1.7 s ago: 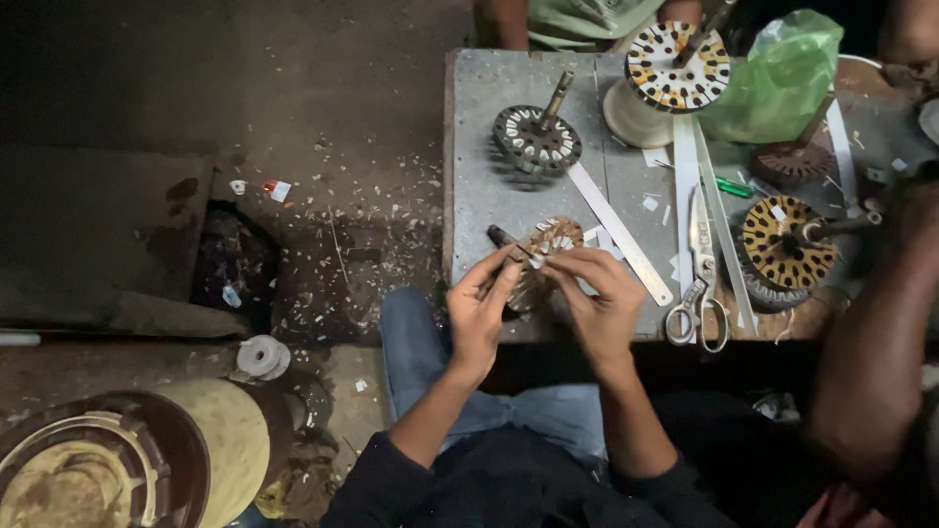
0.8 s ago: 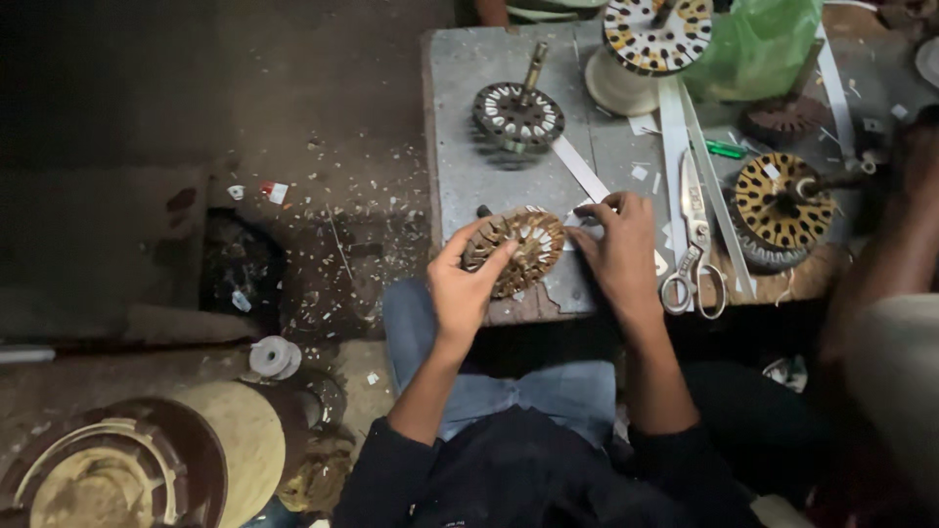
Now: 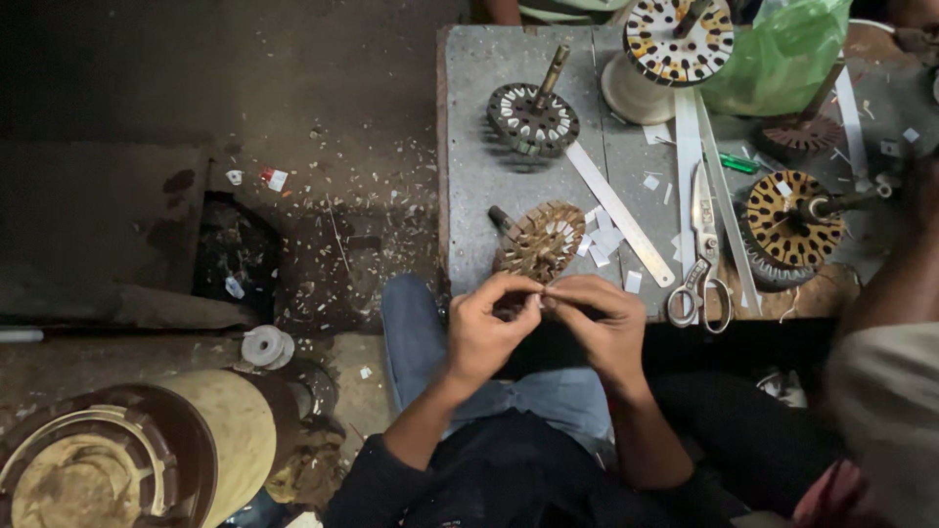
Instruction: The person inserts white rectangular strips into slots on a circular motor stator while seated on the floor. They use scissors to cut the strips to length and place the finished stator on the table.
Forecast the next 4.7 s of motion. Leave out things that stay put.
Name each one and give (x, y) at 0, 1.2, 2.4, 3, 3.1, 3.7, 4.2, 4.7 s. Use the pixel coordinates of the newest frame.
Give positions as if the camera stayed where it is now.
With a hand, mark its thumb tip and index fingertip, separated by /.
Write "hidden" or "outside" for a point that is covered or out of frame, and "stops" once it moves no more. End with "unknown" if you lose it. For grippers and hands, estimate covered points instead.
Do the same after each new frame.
small white insulation piece: (541, 295) (535, 236) hidden hidden hidden hidden hidden hidden
small white insulation piece: hidden hidden hidden (610, 245) (610, 241) (590, 272) (574, 296) (541, 325)
left hand: (537, 297)/(534, 284) (525, 245)/(518, 218) (532, 287)/(523, 271) (549, 310)/(546, 297) (553, 312)/(550, 299) (558, 315)/(560, 305) (561, 309)/(554, 292) (536, 326)/(533, 321)
right hand: (554, 304)/(552, 288) (546, 244)/(553, 231) (588, 260)/(606, 229) (607, 266)/(613, 243) (618, 258)/(616, 244) (581, 312)/(584, 297) (588, 305)/(588, 283) (557, 349)/(555, 320)

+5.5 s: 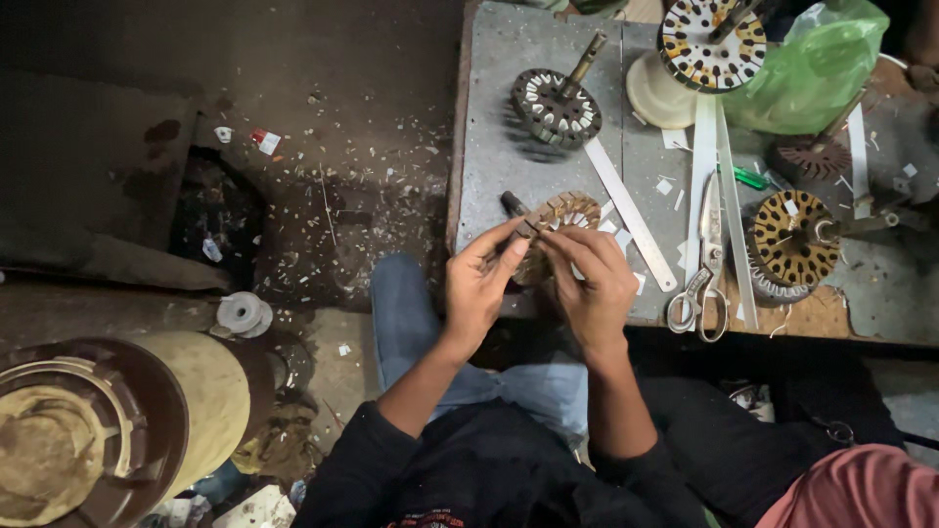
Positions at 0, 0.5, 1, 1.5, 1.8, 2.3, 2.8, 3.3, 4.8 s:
rusty brown slotted stator: (555, 233) (551, 232) (529, 248) (547, 245) (562, 232) (562, 232) (546, 240) (547, 240) (553, 237)
small white insulation piece: hidden hidden hidden (608, 279) (556, 279) (548, 297) (548, 236) (544, 235) hidden
left hand: (519, 246)/(522, 220) (527, 256)/(521, 222) (524, 236)/(511, 208) (536, 258)/(514, 235) (550, 286)/(545, 276) (543, 296)/(542, 287) (519, 225)/(521, 210) (519, 228)/(523, 213) (534, 304)/(534, 290)
right hand: (547, 244)/(553, 230) (551, 250)/(557, 233) (582, 265)/(593, 248) (610, 286)/(618, 267) (563, 295)/(568, 282) (562, 320)/(564, 292) (552, 246)/(562, 234) (551, 245)/(561, 230) (554, 305)/(552, 286)

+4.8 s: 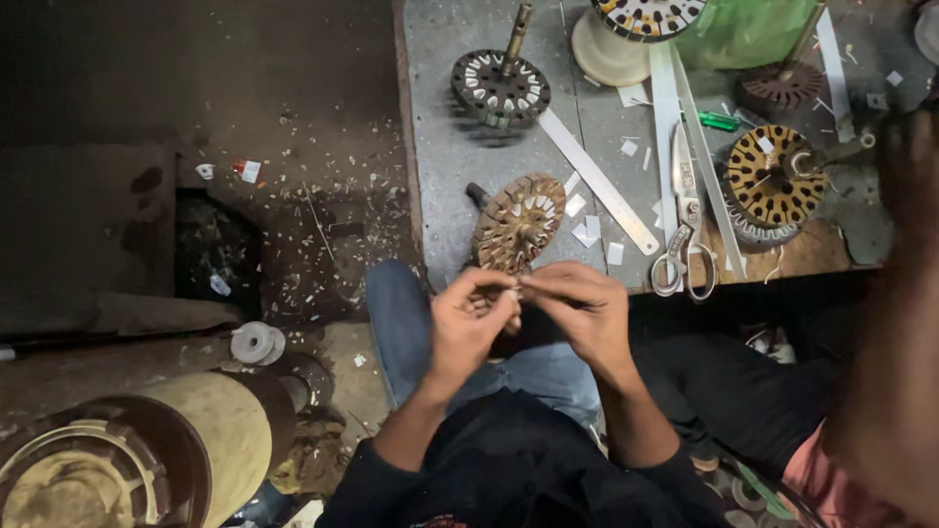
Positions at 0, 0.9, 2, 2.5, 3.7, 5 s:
small white insulation piece: (518, 287) (508, 222) hidden hidden hidden hidden
small white insulation piece: hidden hidden (583, 231) (512, 299) (507, 229) hidden
left hand: (514, 293)/(512, 279) (488, 235)/(490, 210) (510, 248)/(476, 223) (505, 299)/(502, 291) (491, 230)/(491, 209) (520, 303)/(514, 290)
right hand: (533, 291)/(527, 272) (515, 238)/(523, 213) (588, 242)/(593, 223) (534, 311)/(528, 286) (519, 237)/(521, 217) (538, 300)/(533, 284)

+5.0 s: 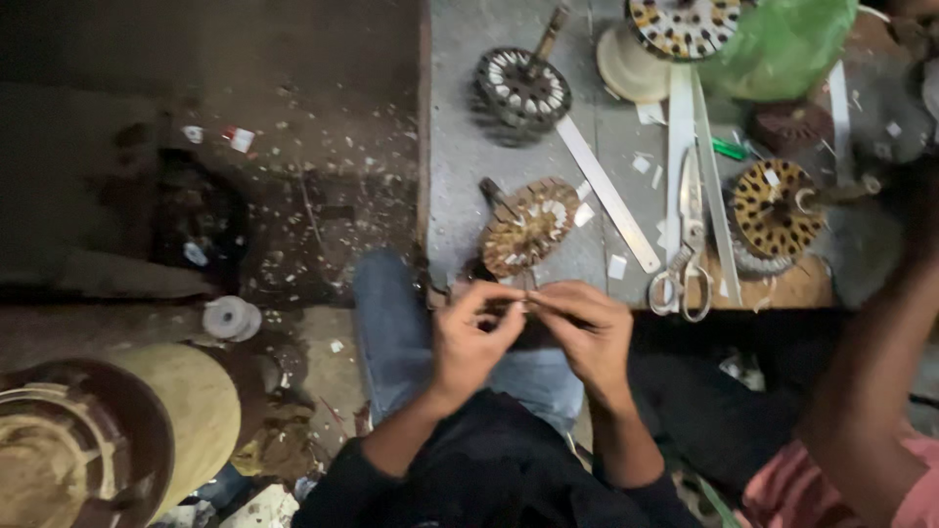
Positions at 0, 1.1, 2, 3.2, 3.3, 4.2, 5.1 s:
small white insulation piece: (525, 299) (525, 229) hidden hidden hidden hidden hidden
small white insulation piece: hidden hidden (564, 288) (558, 325) (578, 315) (581, 291) (559, 320)
left hand: (518, 306)/(514, 293) (506, 227)/(508, 206) (511, 221)/(498, 189) (495, 298)/(490, 284) (476, 257)/(461, 235) (483, 229)/(476, 207) (542, 322)/(560, 309)
right hand: (536, 305)/(534, 289) (533, 235)/(540, 219) (575, 320)/(572, 287) (561, 334)/(569, 318) (581, 324)/(592, 311) (584, 298)/(596, 287) (708, 279)/(737, 258)

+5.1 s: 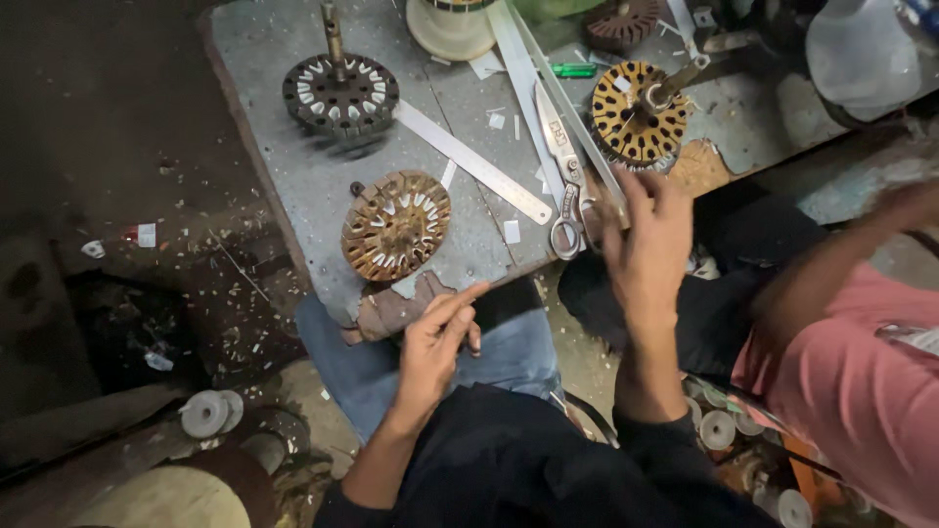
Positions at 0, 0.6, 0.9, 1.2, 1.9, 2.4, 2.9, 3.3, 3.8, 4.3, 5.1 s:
large metal scissors: (569, 176) (569, 176) (569, 176) (564, 168) (623, 191) (574, 248) (540, 221) (537, 223) (537, 221) (547, 359) (503, 352)
long white insulation strip: (572, 114) (749, 136) (635, 148) (590, 144) (629, 99) (569, 145) (522, 183) (522, 178) (530, 166) (521, 164) (508, 179)
small white insulation piece: (483, 302) (477, 326) (499, 328) (417, 307) hidden hidden hidden hidden hidden hidden hidden
left hand: (467, 312)/(482, 291) (470, 329)/(471, 316) (484, 330)/(483, 316) (411, 316)/(405, 304) (400, 302)/(394, 287) (443, 304)/(437, 293) (438, 315)/(441, 294) (435, 320)/(437, 302) (441, 320)/(422, 289) (422, 301)/(418, 283) (426, 316)/(422, 299)
right hand: (600, 208)/(616, 177) (739, 258)/(777, 228) (541, 283)/(544, 258) (553, 244)/(560, 214) (636, 249)/(648, 192) (509, 296)/(541, 252) (462, 285)/(505, 232) (458, 286)/(500, 233) (456, 290)/(497, 241) (539, 398)/(529, 322) (523, 399)/(486, 336)

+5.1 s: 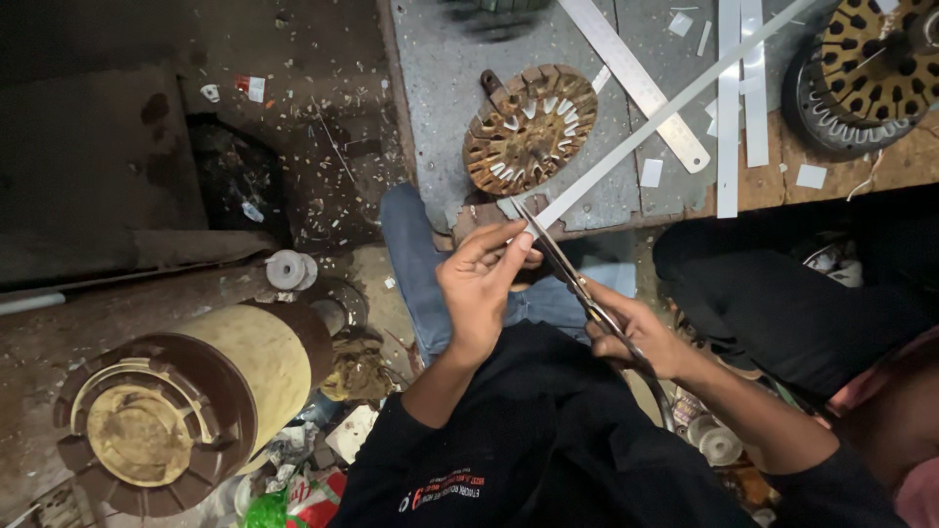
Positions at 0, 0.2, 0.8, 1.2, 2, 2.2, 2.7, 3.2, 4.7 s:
large metal scissors: (587, 301) (588, 302) (722, 88) (713, 97) stops
small white insulation piece: hidden hidden (534, 236) (593, 221) (572, 227) (564, 245) (549, 285) (569, 238) (515, 116)
left hand: (522, 242)/(522, 223) (520, 242)/(520, 224) (525, 246)/(527, 227) (569, 229)/(576, 212) (556, 237)/(557, 223) (551, 249)/(547, 238) (528, 281)/(529, 269) (444, 191)/(433, 160) (480, 137)/(484, 101)
right hand: (597, 354)/(572, 278) (584, 351)/(570, 279) (699, 162)/(752, 83) (605, 242)/(617, 200) (592, 252)/(592, 229) (585, 271)/(595, 250) (577, 308)/(581, 286) (578, 257)/(588, 241) (527, 137)/(533, 110)

